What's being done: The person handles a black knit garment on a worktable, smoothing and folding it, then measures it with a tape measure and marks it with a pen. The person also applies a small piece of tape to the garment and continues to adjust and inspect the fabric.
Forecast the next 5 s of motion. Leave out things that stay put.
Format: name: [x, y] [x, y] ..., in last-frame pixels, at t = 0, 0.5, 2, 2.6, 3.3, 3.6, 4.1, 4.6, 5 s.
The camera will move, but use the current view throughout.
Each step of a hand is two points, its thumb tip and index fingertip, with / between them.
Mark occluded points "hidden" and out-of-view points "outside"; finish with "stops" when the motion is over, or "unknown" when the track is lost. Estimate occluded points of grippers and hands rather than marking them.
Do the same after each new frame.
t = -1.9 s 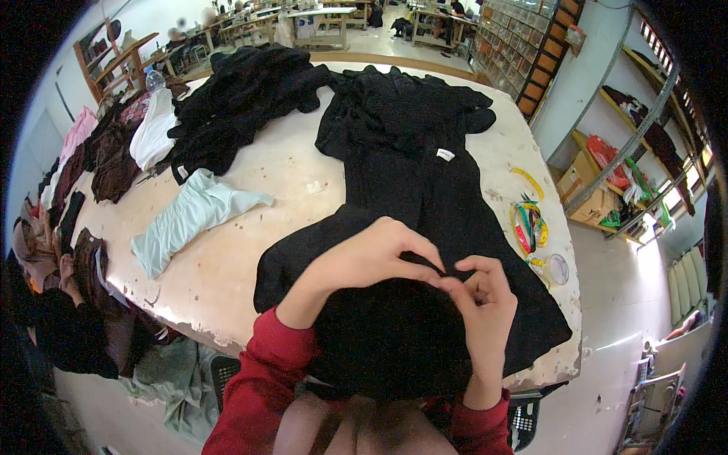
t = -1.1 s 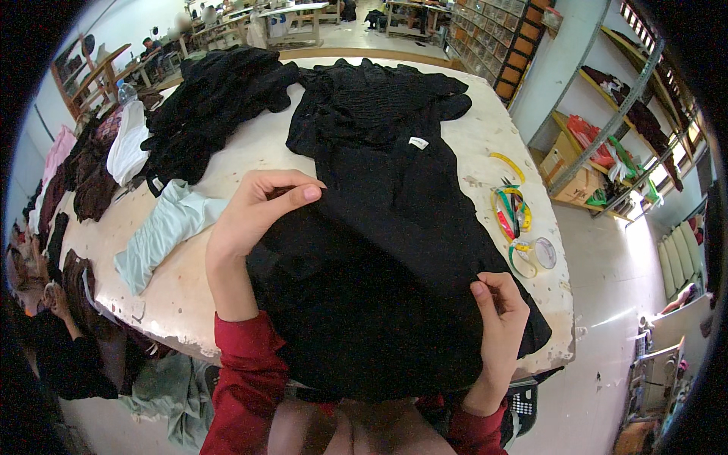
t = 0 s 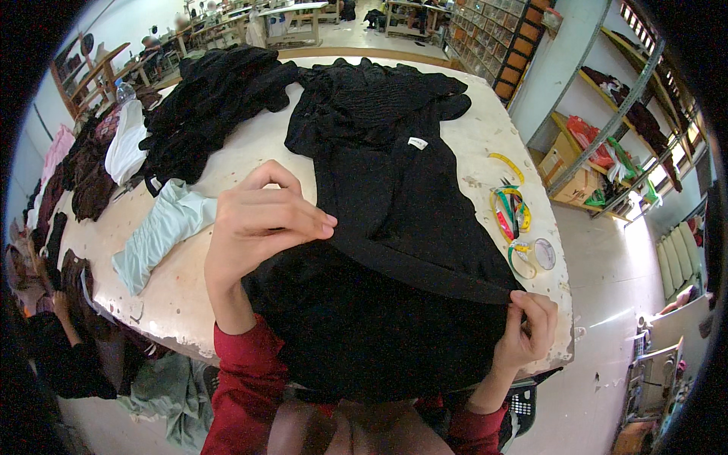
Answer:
black knit garment: [381, 262] [379, 274] [394, 237] [405, 235] [409, 237] [407, 239] [407, 235] [387, 241] [392, 247]
left hand: [318, 231]/[320, 223] [399, 230]/[403, 229] [438, 302]/[438, 290] [438, 309]/[439, 300] [437, 312]/[441, 304] [439, 314]/[441, 304] [422, 295]/[422, 285] [402, 281]/[405, 271] [404, 288]/[411, 278]
right hand: [508, 296]/[514, 292] [422, 285]/[435, 273] [465, 314]/[472, 304] [456, 326]/[464, 314] [461, 317]/[469, 306] [454, 317]/[462, 304] [440, 284]/[437, 286] [421, 268]/[418, 261] [415, 281]/[406, 274]

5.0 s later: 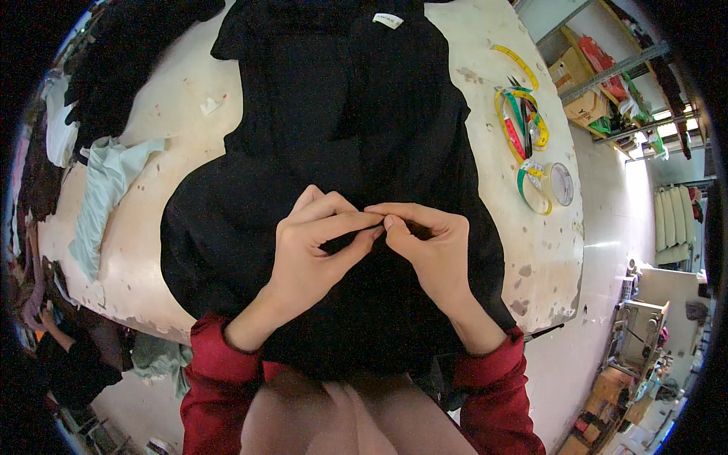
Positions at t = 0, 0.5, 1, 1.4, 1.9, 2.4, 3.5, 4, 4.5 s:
left hand: [368, 232]/[377, 219] [368, 233]/[376, 221] [371, 232]/[374, 223] [381, 248]/[382, 239] [377, 236]/[378, 227] [371, 229]/[371, 220] [372, 233]/[367, 223] [375, 237]/[376, 225] [360, 226]/[358, 215]
right hand: [385, 221]/[372, 210] [397, 231]/[399, 215] [403, 222]/[400, 208] [407, 229]/[394, 230] [395, 228]/[396, 219] [416, 229]/[417, 214] [403, 214]/[403, 202] [394, 238]/[394, 236] [426, 216]/[426, 204]

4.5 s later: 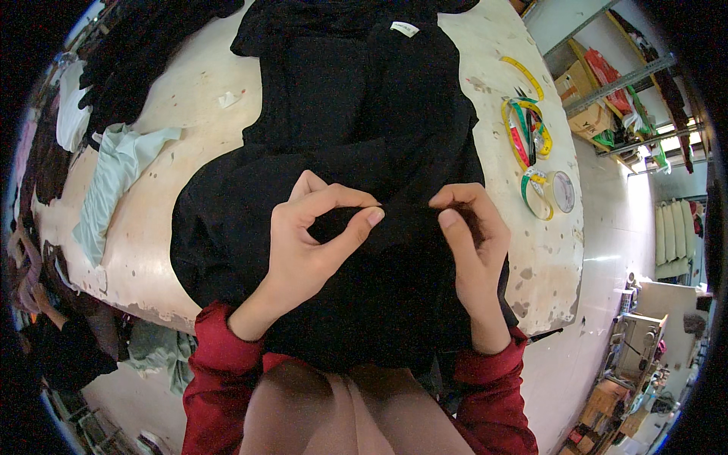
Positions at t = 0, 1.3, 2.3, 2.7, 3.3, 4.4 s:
left hand: [374, 218]/[372, 208] [381, 234]/[383, 225] [386, 230]/[386, 221] [389, 231]/[394, 221] [395, 232]/[403, 224] [385, 230]/[391, 220]
right hand: [436, 212]/[437, 200] [402, 234]/[410, 220] [434, 193]/[424, 183] [398, 225]/[390, 207] [409, 219]/[401, 213] [405, 230]/[410, 218]

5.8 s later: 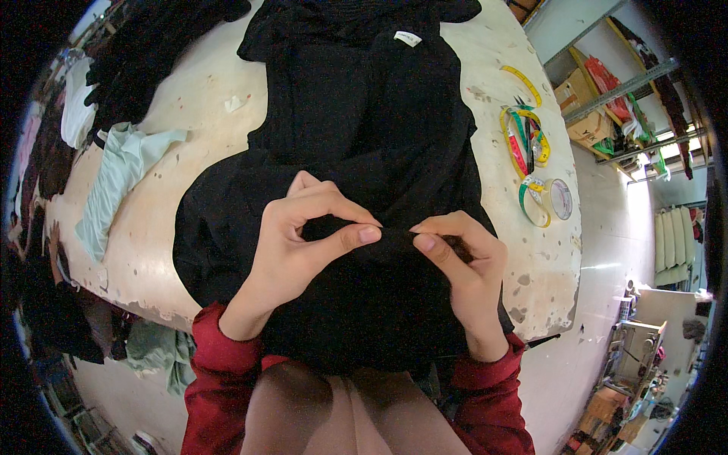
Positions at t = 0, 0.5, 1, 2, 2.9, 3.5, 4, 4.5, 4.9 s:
black knit garment: [358, 182] [358, 177] [347, 215] [371, 226] [328, 173] [352, 218] [321, 185] [387, 158] [370, 184]
left hand: [372, 238]/[370, 227] [383, 242]/[381, 229] [344, 279]/[334, 265] [423, 192]/[417, 181] [452, 238]/[459, 207] [368, 93]/[363, 100] [462, 266]/[474, 229] [461, 271]/[472, 257] [461, 285]/[472, 268]
right hand: [414, 239]/[413, 229] [398, 243]/[401, 233] [441, 294]/[451, 283] [467, 309]/[473, 301] [454, 271]/[461, 251] [443, 303]/[451, 290] [494, 290]/[505, 277] [516, 296]/[539, 285] [485, 290]/[503, 286]

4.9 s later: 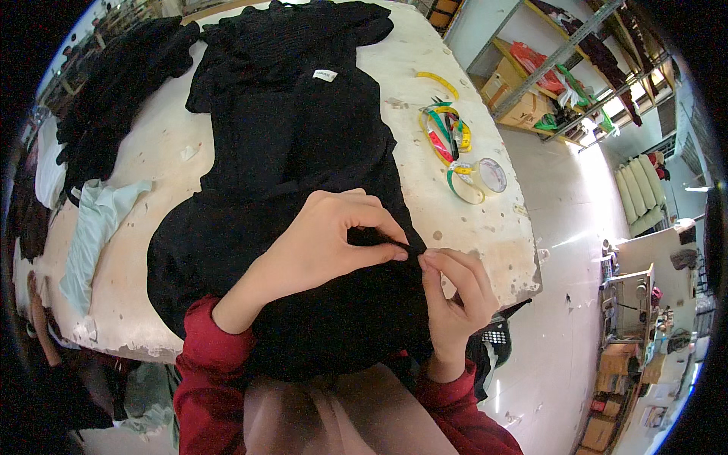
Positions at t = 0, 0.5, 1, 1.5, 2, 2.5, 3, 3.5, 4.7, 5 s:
black knit garment: [296, 191] [318, 197] [288, 227] [291, 230] [307, 217] [286, 245] stops
roll of masking tape: [490, 175] [490, 175] [490, 175] [490, 175] [494, 177] [407, 367] [327, 357] [332, 378] [444, 259] [444, 259]
small piece of masking tape: hidden hidden hidden hidden hidden hidden hidden [385, 407] [340, 299] [349, 297]
left hand: [393, 259]/[397, 241] [351, 262]/[346, 247] [319, 287]/[309, 277] [295, 279]/[287, 273] [298, 275]/[301, 263] [345, 379]/[352, 361] [346, 400]/[340, 389] [366, 418]/[365, 432] [328, 298]/[329, 286] [337, 304]/[333, 295]
right hand: [420, 261]/[430, 250] [433, 269]/[436, 261] [417, 280]/[423, 281] [408, 285]/[413, 283] [483, 197]/[486, 182] [464, 318]/[435, 328] [357, 389]/[357, 376] [401, 391]/[408, 377] [350, 301]/[344, 287] [357, 300]/[357, 284]

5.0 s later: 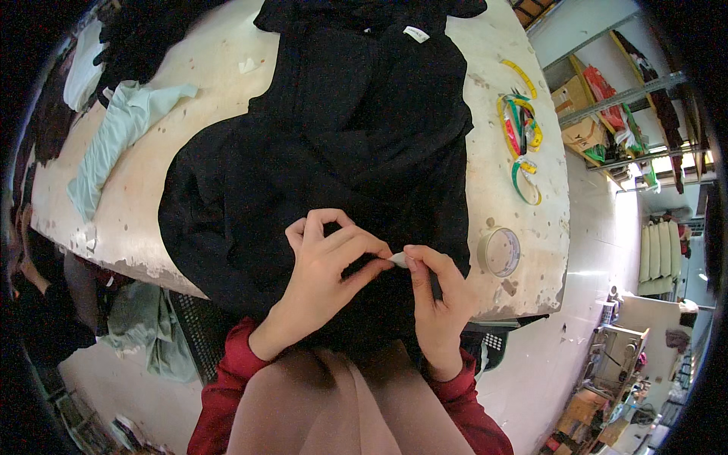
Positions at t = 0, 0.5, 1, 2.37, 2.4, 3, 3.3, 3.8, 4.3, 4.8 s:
black knit garment: [341, 182] [344, 180] [344, 174] [365, 174] [365, 175] [367, 172] [362, 174] [361, 171] [347, 137] [347, 137]
roll of masking tape: [499, 251] [499, 251] [499, 251] [499, 251] [499, 251] [499, 251] [499, 251] [516, 251] [504, 191] [489, 207]
small piece of masking tape: [398, 259] [405, 251] [404, 263] [404, 28] [401, 28] [374, 41] [373, 52] [393, 91] [407, 121] [407, 121]
left hand: [382, 263]/[382, 252] [381, 268]/[377, 260] [389, 269]/[389, 253] [392, 35]/[388, 33] [390, 35]/[386, 31] [356, 39]/[357, 34] [365, 54]/[366, 48] [389, 94]/[407, 77] [494, 253]/[510, 216] [480, 311]/[496, 309]
right hand: [406, 264]/[412, 247] [394, 274]/[400, 251] [402, 272]/[408, 260] [463, 258]/[480, 251] [463, 257]/[481, 251] [481, 269]/[489, 267] [476, 258]/[489, 254] [523, 269]/[520, 258] [546, 220]/[557, 211] [508, 342]/[555, 331]

